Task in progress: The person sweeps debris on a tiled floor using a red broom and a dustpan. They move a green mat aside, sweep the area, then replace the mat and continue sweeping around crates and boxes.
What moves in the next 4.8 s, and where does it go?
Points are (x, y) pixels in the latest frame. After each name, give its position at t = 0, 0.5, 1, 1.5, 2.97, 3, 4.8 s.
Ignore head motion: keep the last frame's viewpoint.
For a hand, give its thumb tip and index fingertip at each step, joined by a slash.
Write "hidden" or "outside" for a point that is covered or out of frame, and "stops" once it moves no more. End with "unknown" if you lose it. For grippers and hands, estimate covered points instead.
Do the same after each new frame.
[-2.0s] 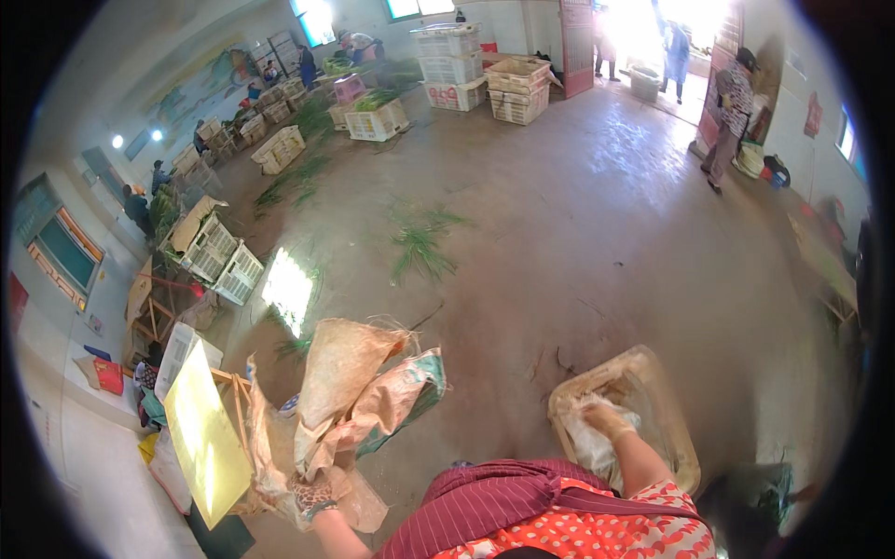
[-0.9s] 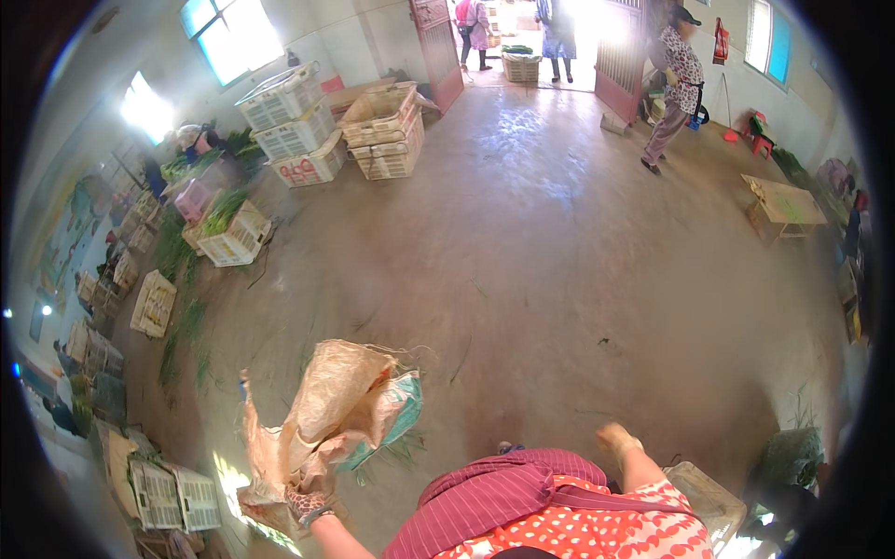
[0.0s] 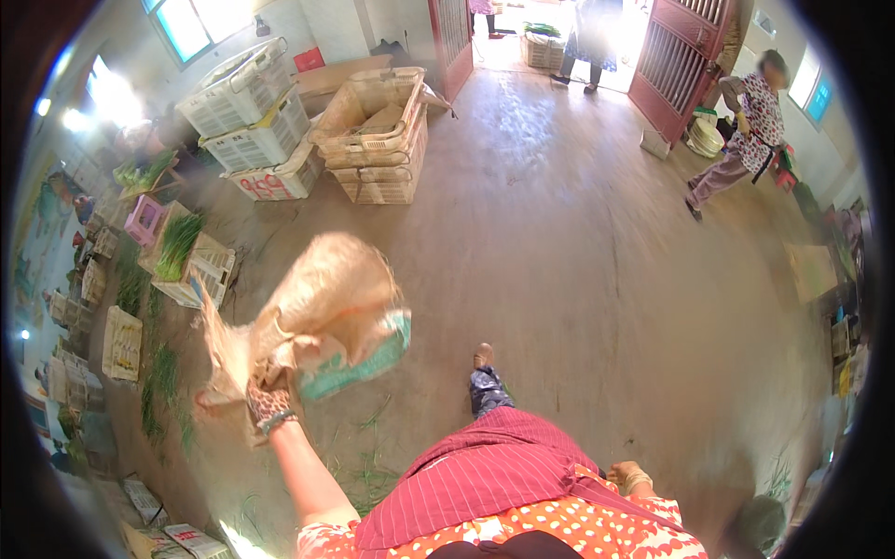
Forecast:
bunch of woven sacks: (310, 328) (274, 92) (331, 53) (364, 113) hidden hidden hidden
left hand: (253, 372)/(259, 362) (208, 146)/(212, 140) (311, 94)/(306, 86) (363, 150)/(357, 150) (472, 148)/(475, 149) (474, 149)/(475, 149) (781, 321)/(776, 324)
right hand: (613, 465)/(609, 469) (556, 240)/(553, 241) (535, 310)/(530, 319) (495, 216)/(503, 227) (600, 227)/(602, 235) (602, 226)/(604, 234) (668, 343)/(661, 342)

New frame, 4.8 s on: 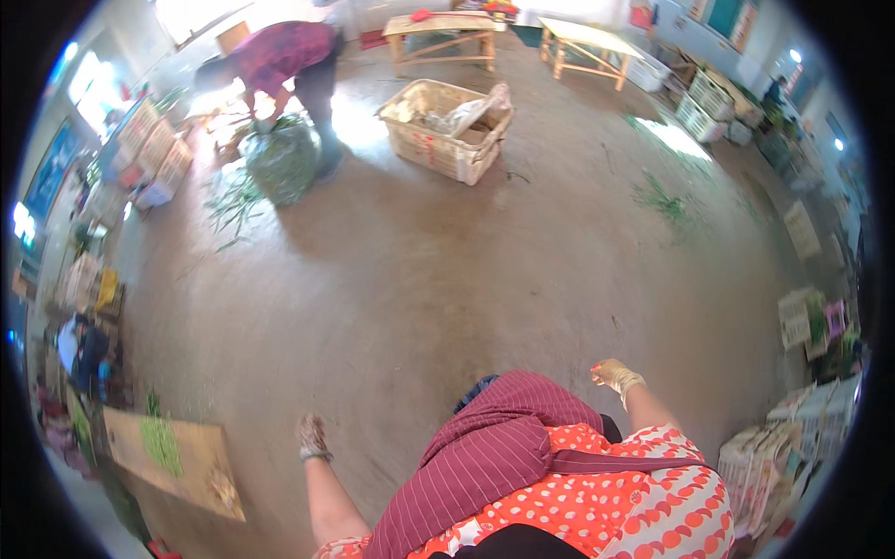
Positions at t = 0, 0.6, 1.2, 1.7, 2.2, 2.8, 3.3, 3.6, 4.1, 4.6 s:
beige plastic crate with liner: (447, 129) (447, 129) (457, 112) (447, 128) (429, 123) (437, 113) (427, 86) (422, 54) (414, 32) (405, 50)
left hand: (310, 415)/(311, 414) (384, 335)/(381, 344) (520, 115)/(518, 119) (507, 119)/(501, 121) (485, 94)/(484, 93) (477, 99)/(476, 100) (432, 63)/(428, 65) (419, 38)/(414, 44) (416, 34)/(414, 41) (415, 52)/(416, 59)
right hand: (592, 373)/(593, 375) (565, 263)/(565, 270) (625, 255)/(621, 264) (633, 142)/(633, 148) (615, 129)/(617, 131) (551, 53)/(552, 57) (489, 38)/(489, 41) (480, 28)/(481, 30) (469, 36)/(471, 34) (455, 30)/(458, 32)

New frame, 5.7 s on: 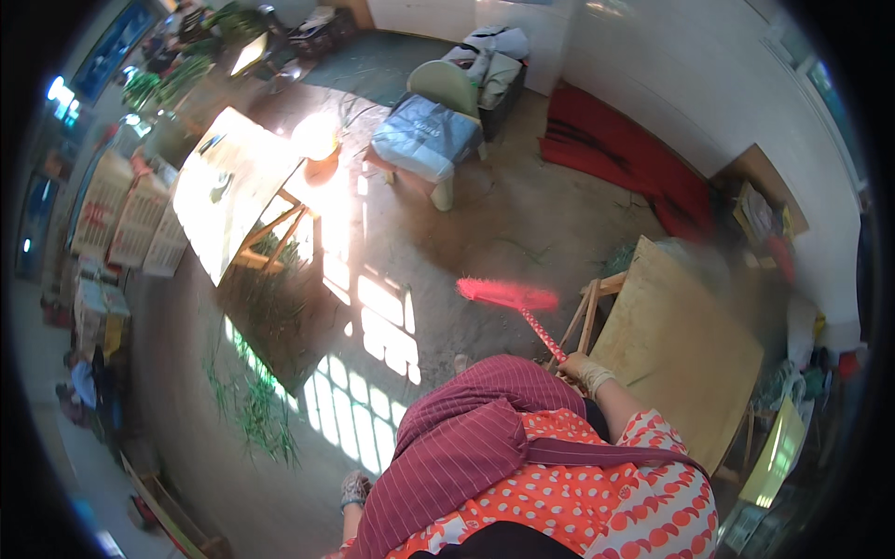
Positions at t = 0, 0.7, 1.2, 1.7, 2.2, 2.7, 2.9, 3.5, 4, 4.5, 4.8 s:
red broom: (533, 321) (534, 165) (540, 114) (535, 101) (528, 91) (504, 99) (455, 104) (431, 125) (444, 133) (490, 141) (513, 187)
pale green plastic chair with grey bag cushion: (434, 123) (434, 123) (439, 125) (440, 138) (407, 155) (391, 204) (374, 242) (390, 344) (394, 361) (362, 343) (358, 316)
left hand: (362, 472)/(368, 476) (345, 183)/(343, 181) (450, 74)/(448, 70) (455, 87)/(460, 89) (413, 118)/(398, 121) (385, 183)/(363, 196) (374, 215)/(354, 233) (397, 334)/(395, 353) (398, 367)/(401, 379) (372, 356)/(365, 372) (353, 321)/(340, 327)
right hand: (560, 366)/(561, 371) (546, 252)/(548, 255) (552, 186)/(557, 191) (541, 157)/(552, 150) (562, 158)/(566, 154) (543, 151)/(544, 148) (508, 142)/(505, 143) (487, 156)/(488, 153) (505, 175)/(506, 174) (526, 192)/(526, 192) (563, 268)/(564, 263)

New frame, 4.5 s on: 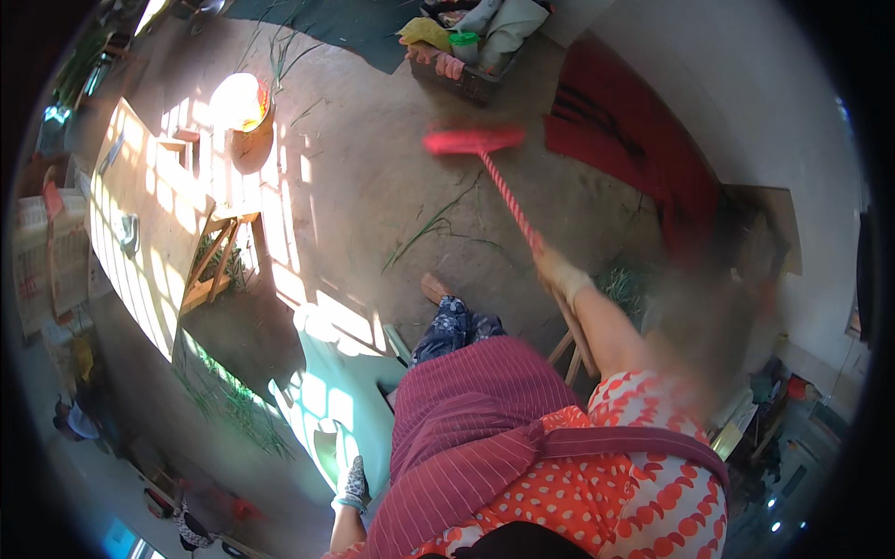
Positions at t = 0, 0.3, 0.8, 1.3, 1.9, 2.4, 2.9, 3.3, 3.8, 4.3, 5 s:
red broom: (502, 189) (518, 304) (542, 305) (582, 239) (577, 221) (576, 216) (577, 221) (586, 221) (628, 155) outside outside
pale green plastic chair with grey bag cushion: (338, 398) (331, 383) (306, 292) (369, 150) (411, 131) (391, 148) (424, 121) (442, 122) stops
left hand: (362, 461)/(356, 465) (338, 446)/(324, 440) (310, 357)/(294, 365) (370, 162)/(344, 163) (461, 95)/(454, 91) (431, 140)/(428, 136) (468, 75)/(473, 66) (380, 170)/(374, 157) (242, 245)/(243, 240) (210, 255)/(215, 254) (178, 155)/(182, 153)
right hand: (537, 257)/(536, 245) (563, 376)/(564, 358) (560, 378)/(563, 363) (615, 339)/(617, 323) (630, 313)/(627, 307) (602, 272)/(601, 268) (612, 289)/(612, 285) (628, 298)/(626, 295) (599, 338)/(604, 327) (397, 130)/(429, 112) outside

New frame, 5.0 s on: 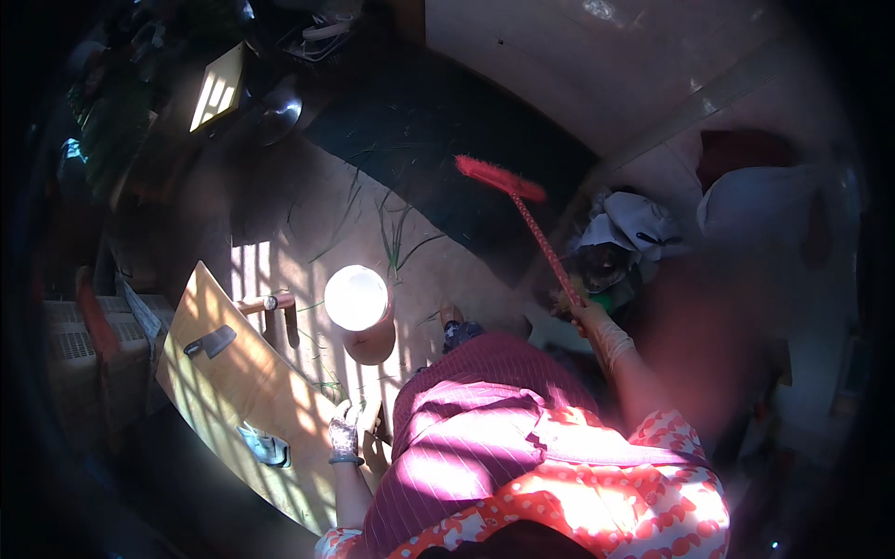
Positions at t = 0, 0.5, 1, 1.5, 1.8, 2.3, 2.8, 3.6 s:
red broom: (534, 231) (538, 177) (526, 146) (512, 176) (518, 187) (517, 154) (529, 110) (422, 63)
dark green floor mat: (441, 154) (441, 154) (441, 154) (441, 154) (443, 180) (441, 143) (372, 106) (261, 183)
left hand: (354, 414)/(352, 405) (310, 349)/(312, 352) (361, 154)/(360, 154) (422, 168)/(411, 166) (416, 182)/(409, 179) (401, 135)/(395, 138) (286, 109)/(279, 108) (162, 204)/(162, 204)
right hand: (570, 307)/(568, 304) (549, 240)/(548, 234) (526, 214)/(536, 206) (487, 256)/(501, 245) (486, 263)/(502, 255) (501, 244)/(517, 235) (551, 213)/(561, 191) (435, 99)/(441, 92)

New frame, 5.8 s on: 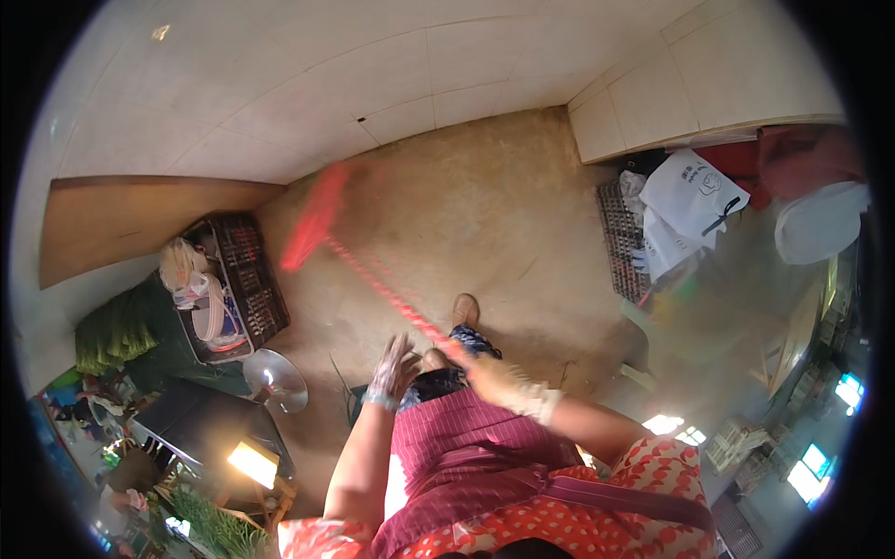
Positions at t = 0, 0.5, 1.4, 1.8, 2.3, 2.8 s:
red broom: (371, 279) (318, 262) (378, 195) (471, 196) (560, 230) (588, 229)
left hand: (395, 345)/(402, 346) (326, 265)/(328, 272) (400, 233)/(395, 241) (495, 263)/(495, 267) (557, 279)/(555, 281) (544, 283)/(547, 268)
right hand: (479, 373)/(464, 342) (387, 292)/(378, 268) (498, 240)/(489, 248) (616, 354)/(609, 360) (648, 390)/(638, 392) (609, 397)/(609, 392)

